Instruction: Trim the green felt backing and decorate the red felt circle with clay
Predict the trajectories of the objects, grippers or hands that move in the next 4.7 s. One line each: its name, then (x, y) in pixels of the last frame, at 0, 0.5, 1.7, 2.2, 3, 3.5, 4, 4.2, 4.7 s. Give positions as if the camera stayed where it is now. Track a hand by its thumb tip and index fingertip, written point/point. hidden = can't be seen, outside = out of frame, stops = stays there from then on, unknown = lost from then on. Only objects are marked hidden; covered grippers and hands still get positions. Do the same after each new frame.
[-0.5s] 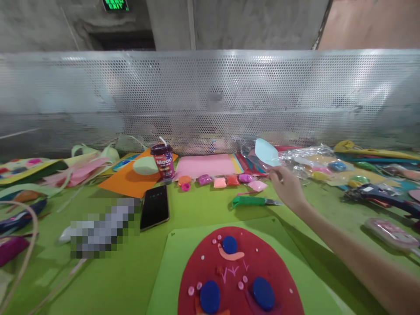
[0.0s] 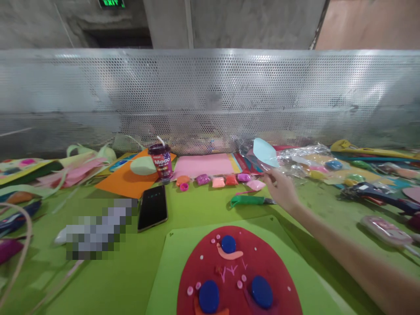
small bag of light green clay: (354, 179) (354, 179) hidden hidden (219, 188) (229, 186) (225, 197) stops
right hand: (261, 175)/(262, 177) (251, 188)/(252, 187) (345, 147)/(349, 148) unknown

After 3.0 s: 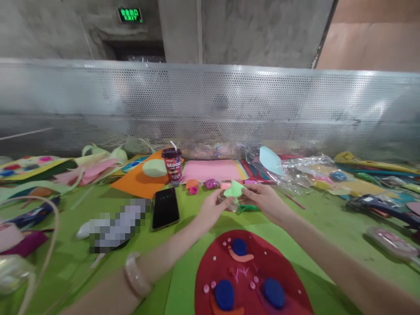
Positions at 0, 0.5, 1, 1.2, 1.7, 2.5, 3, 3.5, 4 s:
small bag of light green clay: (234, 192) (242, 191) (240, 200) (239, 200) (241, 201) (241, 205) (239, 210) stops
left hand: (237, 197)/(234, 192) (238, 199)/(240, 203) (243, 206)/(240, 213) (242, 206)/(240, 216) (246, 206)/(240, 219) (243, 221)/(238, 230) (243, 220)/(240, 197) (245, 220)/(240, 201) (244, 217)/(236, 204)
right hand: (239, 190)/(235, 192) (249, 187)/(244, 186) (242, 211)/(240, 214) (244, 209)/(242, 216) (247, 207)/(246, 217) (257, 208)/(258, 217) (247, 206)/(251, 217) (243, 209)/(238, 211) (249, 201)/(246, 207)

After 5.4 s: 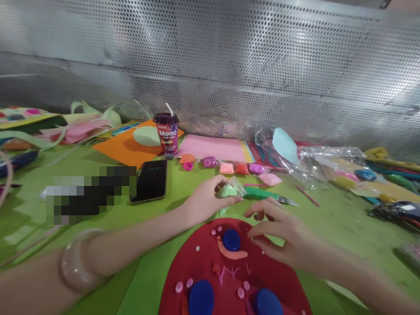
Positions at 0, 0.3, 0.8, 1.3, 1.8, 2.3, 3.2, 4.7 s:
small bag of light green clay: (231, 190) (233, 191) (233, 192) (234, 194) (233, 194) (233, 194) (234, 195) (235, 197)
left hand: (243, 198)/(234, 188) (243, 201)/(235, 190) (244, 202)/(235, 191) (245, 203)/(235, 192) (245, 204)/(235, 193) (245, 204)/(235, 193) (245, 204)/(236, 194) (245, 208)/(236, 198)
right hand: (259, 236)/(249, 241) (258, 238)/(245, 242) (253, 238)/(247, 244) (254, 238)/(249, 245) (253, 238)/(250, 248) (274, 248)/(247, 247) (272, 247)/(245, 247) (276, 247)/(252, 251)

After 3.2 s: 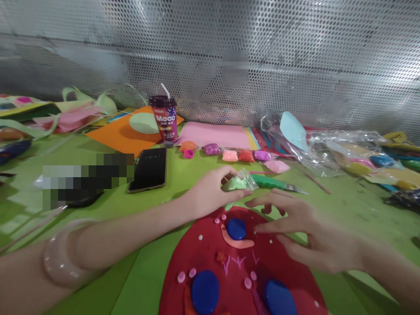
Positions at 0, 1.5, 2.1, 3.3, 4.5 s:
small bag of light green clay: (239, 183) (240, 185) (241, 186) (236, 177) (251, 203)
left hand: (251, 192)/(240, 181) (251, 196)/(241, 185) (251, 197)/(241, 184) (248, 184)/(238, 177) (265, 223)/(259, 187)
right hand: (282, 237)/(252, 237) (285, 237)/(259, 240) (281, 224)/(268, 231) (288, 212)/(280, 219) (273, 204)/(262, 204)

